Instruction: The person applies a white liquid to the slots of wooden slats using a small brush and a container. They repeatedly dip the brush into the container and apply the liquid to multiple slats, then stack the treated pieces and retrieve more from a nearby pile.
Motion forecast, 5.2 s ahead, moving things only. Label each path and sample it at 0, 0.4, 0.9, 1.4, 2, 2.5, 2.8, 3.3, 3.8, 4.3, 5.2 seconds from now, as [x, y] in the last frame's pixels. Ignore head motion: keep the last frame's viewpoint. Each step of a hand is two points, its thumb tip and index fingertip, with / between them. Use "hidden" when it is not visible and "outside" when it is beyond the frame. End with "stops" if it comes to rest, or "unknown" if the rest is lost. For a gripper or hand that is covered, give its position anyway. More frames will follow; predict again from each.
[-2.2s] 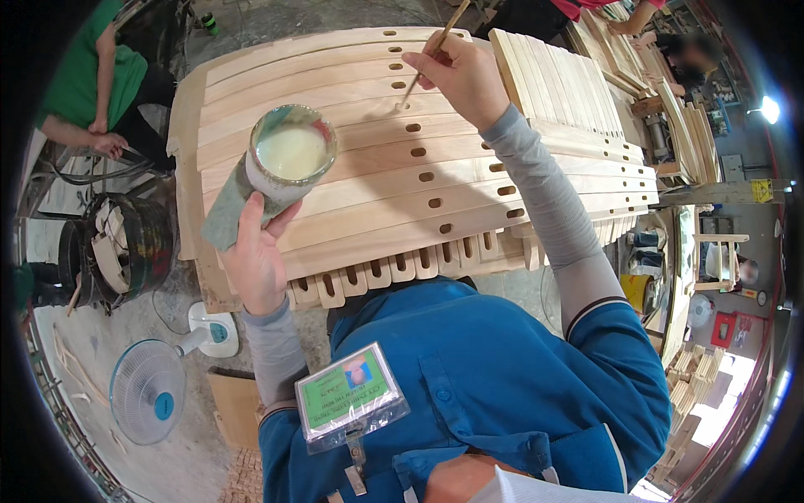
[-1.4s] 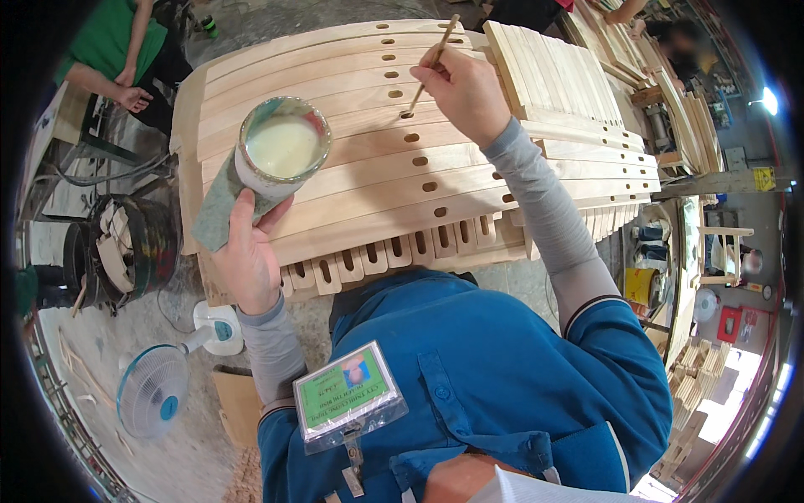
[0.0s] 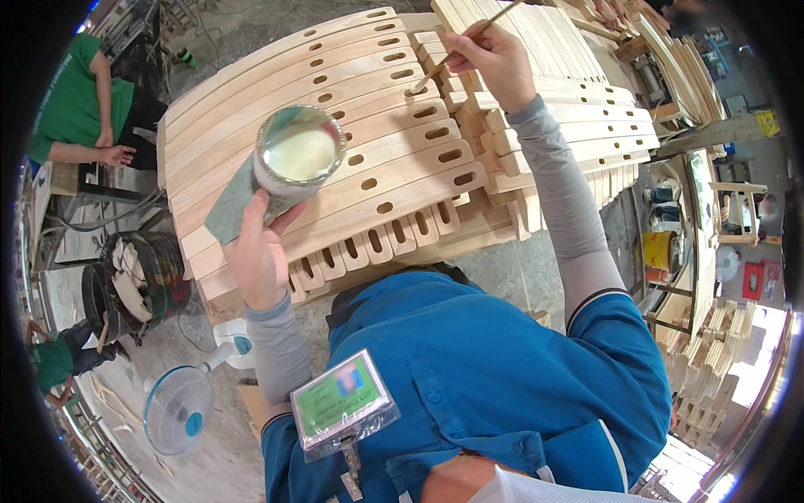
round glue cup: [299, 153] [272, 166] [275, 162] [280, 161] [328, 143] [341, 140] [313, 147] [291, 159] [291, 154] [316, 144] [294, 149]
thin wooden brush: [462, 47] [420, 48] [444, 38] [459, 42] [470, 87] [433, 94] [463, 32] [426, 25] [404, 28] [436, 91] [445, 14]
gray-green sandpaper sheet: [234, 206] [216, 227] [215, 226] [221, 224] [240, 198] [264, 187] [246, 200] [227, 215] [224, 212] [227, 204] [230, 206]
left hand: [254, 196]/[251, 171] [234, 217]/[228, 194] [235, 212]/[229, 188] [240, 212]/[235, 190] [273, 187]/[261, 150] [292, 179]/[293, 150] [270, 190]/[267, 164] [249, 204]/[246, 181] [247, 203]/[241, 177] [260, 192]/[255, 156] [252, 194]/[248, 171]
right hand: [449, 37]/[453, 41] [406, 56]/[419, 58] [423, 47]/[438, 48] [440, 48]/[444, 49] [461, 92]/[449, 85] [451, 82]/[442, 83] [458, 18]/[460, 23] [410, 32]/[420, 31] [383, 33]/[400, 34] [428, 96]/[420, 92] [434, 1]/[438, 8]

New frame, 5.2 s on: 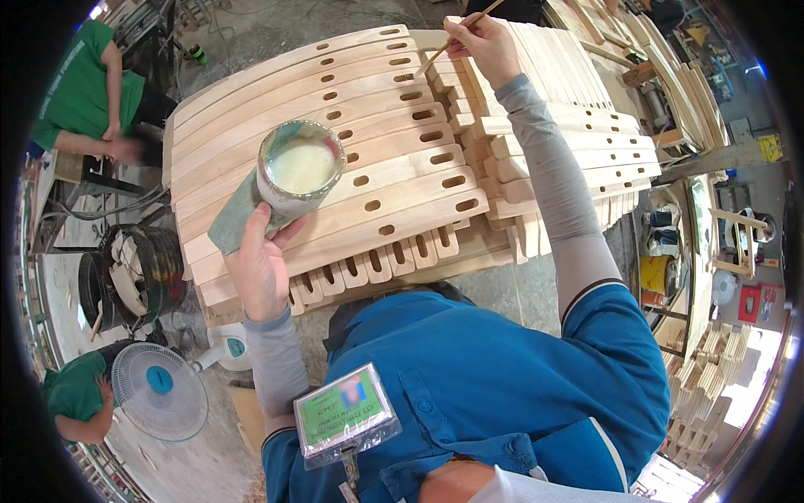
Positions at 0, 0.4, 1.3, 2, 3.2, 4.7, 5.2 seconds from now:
round glue cup: [300, 166] [283, 173] [306, 160] [326, 146] hidden [288, 149] [275, 152]
thin wooden brush: [457, 36] [429, 30] [463, 84] [475, 24] [411, 25] [434, 8] [411, 5]
gray-green sandpaper sheet: [235, 218] [221, 229] [224, 217] [254, 188] hidden [225, 197] [213, 204]
left hand: [257, 208]/[254, 184] [242, 220]/[238, 195] [251, 206]/[246, 171] [279, 181]/[281, 154] unknown
right hand: [447, 23]/[451, 30] [405, 34]/[417, 35] [464, 70]/[454, 73] [462, 19]/[456, 25] [394, 17]/[408, 19] outside/[429, 3] [392, 4]/[405, 4]

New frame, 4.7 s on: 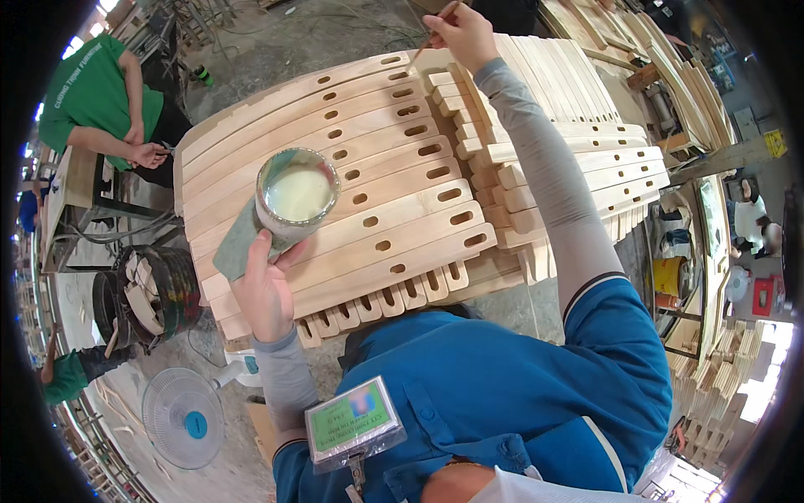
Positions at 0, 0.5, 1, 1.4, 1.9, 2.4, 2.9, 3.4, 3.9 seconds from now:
round glue cup: [297, 192] [284, 194] [279, 179] [302, 167] [291, 95] [316, 45] [311, 48] [308, 43] [288, 45]
thin wooden brush: [435, 31] [411, 29] [431, 34] [404, 126] [445, 26] [441, 9] [430, 16] [391, 19] [434, 25]
gray-green sandpaper sheet: [239, 243] [227, 248] [218, 238] [219, 232] [226, 132] [266, 50] [263, 56] [260, 60] [254, 62]
left hand: [259, 232]/[254, 209] [249, 238]/[242, 215] [241, 228]/[234, 200] [243, 218]/[240, 183] [252, 125]/[254, 108] [281, 47]/[294, 30] [278, 53]/[288, 36] [274, 55]/[284, 43] [254, 57]/[261, 41]
right hand: [419, 22]/[430, 26] [392, 30]/[405, 28] [435, 23]/[436, 22] [393, 118]/[393, 120] [448, 13]/[446, 19] [424, 4]/[435, 10] [413, 11]/[424, 16] [375, 29]/[391, 27] [413, 28]/[421, 29]

